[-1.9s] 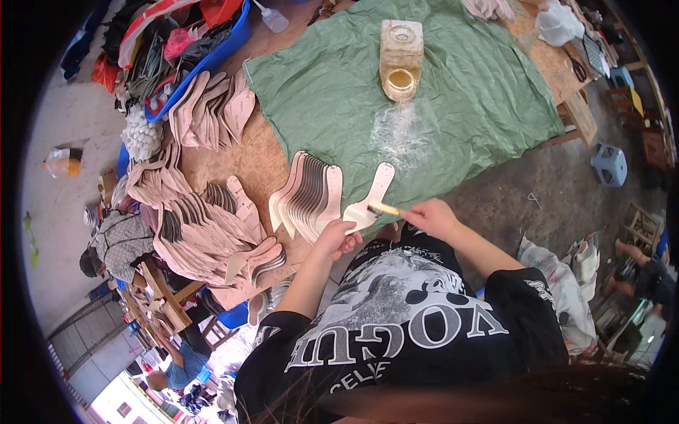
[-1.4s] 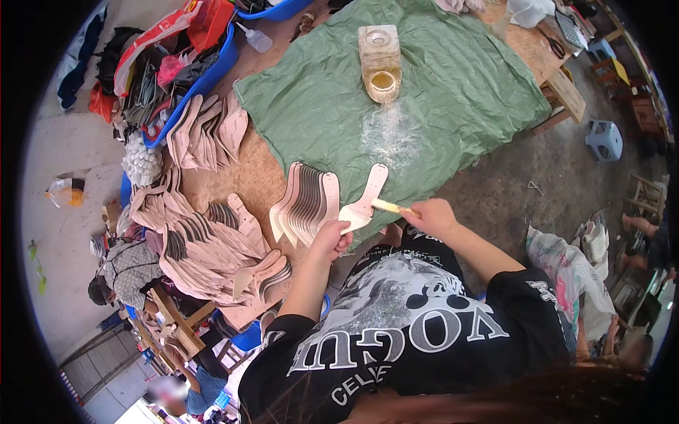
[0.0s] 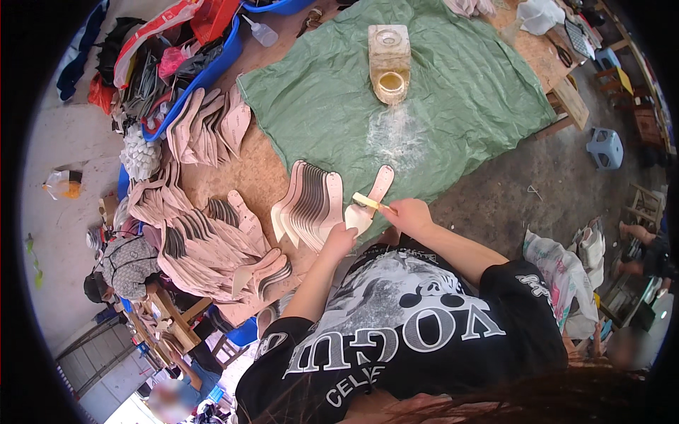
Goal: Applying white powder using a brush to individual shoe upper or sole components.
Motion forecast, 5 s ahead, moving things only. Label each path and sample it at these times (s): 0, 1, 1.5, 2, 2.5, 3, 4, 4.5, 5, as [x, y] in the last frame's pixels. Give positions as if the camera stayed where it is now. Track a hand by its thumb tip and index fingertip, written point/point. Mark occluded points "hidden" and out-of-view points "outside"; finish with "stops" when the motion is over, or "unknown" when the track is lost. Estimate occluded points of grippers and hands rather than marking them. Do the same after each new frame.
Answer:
yellow-handled brush: [370, 202] [385, 218] [384, 179] [284, 206] [265, 228] [271, 151] [321, 152] [422, 89] [397, 84]
pink insole with cream tip: [372, 198] [371, 198] [338, 172] [290, 170] [278, 182] [259, 207] [266, 270] stops
pink insole with cream tip: [289, 195] [289, 195] [289, 195] [289, 195] [289, 195] [289, 195] [289, 195] [274, 186] [289, 211]
left hand: [357, 230]/[360, 230] [352, 224]/[350, 226] [322, 224]/[326, 217] [289, 246]/[293, 233] [278, 254]/[283, 242] [261, 268]/[263, 256] [292, 249]/[278, 243] [284, 201]/[266, 198] [292, 232]/[293, 226]
right hand: [382, 213]/[395, 218] [398, 227]/[411, 232] [404, 200]/[418, 207] [310, 218]/[333, 213] [288, 240]/[315, 231] [302, 172]/[328, 177] [348, 161]/[368, 165] [437, 93]/[458, 98] [406, 81]/[415, 77]

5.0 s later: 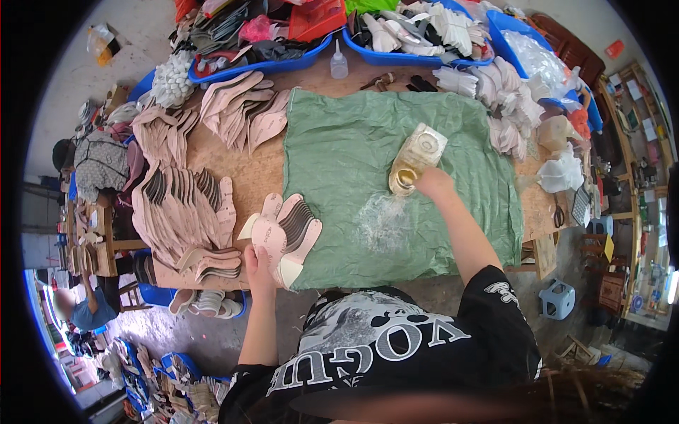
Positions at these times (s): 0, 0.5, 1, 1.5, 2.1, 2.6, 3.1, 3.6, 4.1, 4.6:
yellow-handled brush: [410, 179] [412, 186] [362, 249] [351, 254] [356, 242] [336, 265] [357, 241] [411, 179] [409, 181] [383, 218]
pink insole with cream tip: [268, 231] [312, 249] [325, 256] [324, 254] [324, 257] [330, 268] [331, 260] [319, 247] [321, 244] [326, 250]
left hand: [261, 249]/[264, 244] [297, 259]/[301, 257] [319, 255]/[321, 255] [315, 257]/[315, 258] [311, 261]/[313, 259] [322, 279]/[316, 282] [323, 272]/[317, 280] [311, 267]/[288, 248] [309, 267]/[300, 246] [311, 255]/[311, 249]
right hand: [418, 181]/[427, 181] [417, 193]/[430, 196] [377, 263]/[390, 270] [361, 268]/[372, 274] [365, 250]/[376, 258] [350, 277]/[363, 278] [370, 252]/[383, 257] [417, 183]/[428, 186] [418, 195]/[430, 197] [393, 230]/[405, 242]

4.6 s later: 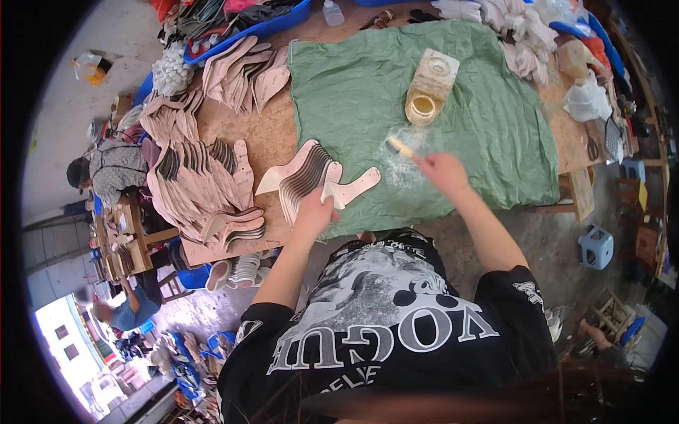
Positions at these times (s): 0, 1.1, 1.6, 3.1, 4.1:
yellow-handled brush: [403, 149] [395, 187] [353, 203] [353, 169] [253, 176]
pink insole with cream tip: [347, 191] [352, 197] [355, 198] [299, 168] [222, 207]
left hand: [332, 199]/[332, 193] [324, 201]/[330, 203] [331, 207]/[336, 211] [275, 208]/[280, 198] [212, 241]/[211, 229]
right hand: [416, 161]/[431, 174] [402, 198]/[413, 207] [365, 213]/[379, 215] [368, 187]/[388, 191] [266, 191]/[283, 187]

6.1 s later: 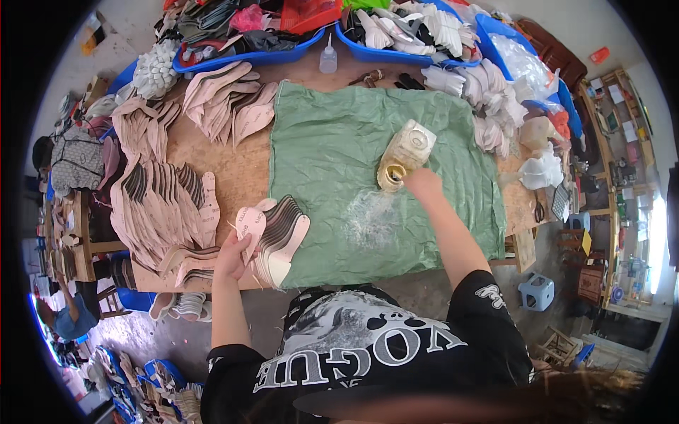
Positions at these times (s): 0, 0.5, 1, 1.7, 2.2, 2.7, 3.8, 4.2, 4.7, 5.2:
yellow-handled brush: [400, 176] [401, 180] [400, 180] [399, 178] [404, 184] [404, 189] [346, 251] [336, 238] [322, 259] [404, 185]
pink insole with cream tip: [251, 225] [268, 229] [268, 218] [254, 193] [260, 186] [282, 217] [314, 250] [312, 257] [318, 262] [311, 249]
left hand: [249, 236]/[251, 229] [262, 239]/[263, 238] [244, 244]/[253, 244] [238, 204]/[225, 194] [240, 211]/[240, 203] [266, 229]/[265, 231] [299, 258]/[298, 257] [295, 264]/[296, 265] [304, 274]/[301, 274] [304, 268]/[289, 253]
right hand: [405, 180]/[416, 182] [409, 186]/[421, 197] [408, 188]/[418, 202] [408, 186]/[421, 193] [409, 192]/[421, 200] [410, 197]/[420, 211] [354, 265]/[362, 273] [346, 248]/[356, 254] [338, 269]/[350, 271] [411, 194]/[419, 199]

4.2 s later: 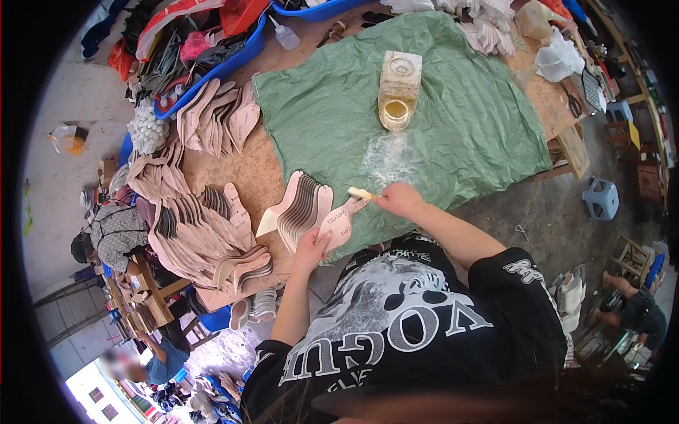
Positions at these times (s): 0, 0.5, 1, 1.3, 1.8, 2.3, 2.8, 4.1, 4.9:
yellow-handled brush: [364, 195] [351, 221] [410, 118] [401, 114] [405, 123] [360, 225] [370, 211] [341, 216] [392, 188]
pink insole with cream tip: [339, 223] [347, 223] [338, 214] [336, 212] [332, 203] [345, 211] [345, 213] [350, 218] [345, 211]
left hand: [330, 234]/[332, 236] [341, 241]/[339, 242] [339, 235]/[322, 226] [333, 237]/[311, 220] [326, 229]/[318, 221] [327, 227]/[331, 229] [327, 230]/[331, 231] [332, 239]/[335, 239] [324, 232]/[329, 226]
right hand: [376, 202]/[390, 204] [369, 227]/[384, 224] [420, 124]/[433, 126] [412, 110]/[419, 109] [415, 130]/[430, 131] [373, 231]/[389, 233] [383, 219]/[398, 223] [354, 225]/[367, 232] [403, 203]/[415, 211]

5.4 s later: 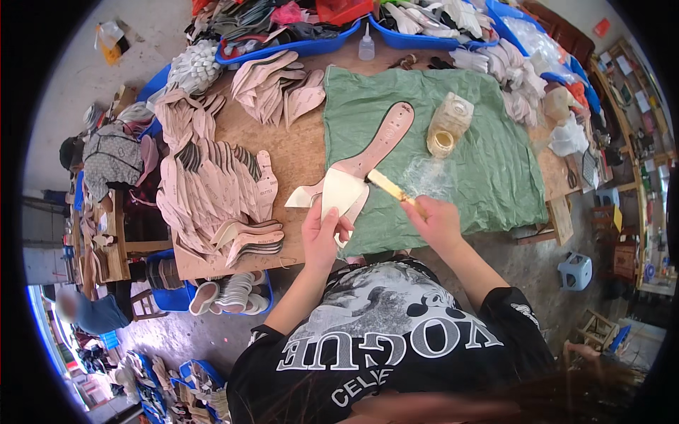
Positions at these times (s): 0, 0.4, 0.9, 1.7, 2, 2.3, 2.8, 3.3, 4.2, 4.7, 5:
yellow-handled brush: [390, 189] [379, 176] [376, 139] [363, 158] [354, 176] [357, 149] [394, 160] [401, 166] [456, 155] [444, 144] [448, 147]
pink insole with cream tip: [361, 165] [343, 167] [336, 164] [320, 139] [316, 136] [306, 146] [233, 233] [247, 236] hidden hidden hidden
pink insole with cream tip: [309, 194] [309, 194] [309, 194] [309, 194] [309, 194] [309, 194] [309, 194] [309, 194] [310, 183] [339, 200] [371, 210]
left hand: [333, 210]/[338, 196] [323, 214]/[325, 196] [318, 211]/[321, 193] [298, 201]/[303, 183] [293, 201]/[299, 183] [281, 206]/[287, 191] [222, 262]/[221, 252] [255, 264]/[240, 254] [304, 200]/[294, 187] [327, 209]/[333, 210] [366, 216]/[367, 211]
right hand: [404, 209]/[421, 216] [396, 194]/[415, 201] [390, 158]/[412, 163] [382, 176]/[400, 174] [373, 188]/[391, 189] [377, 164]/[392, 162] [413, 176]/[426, 183] [416, 183]/[429, 189] [468, 163]/[476, 172] [454, 147]/[462, 150] [455, 150]/[466, 155]

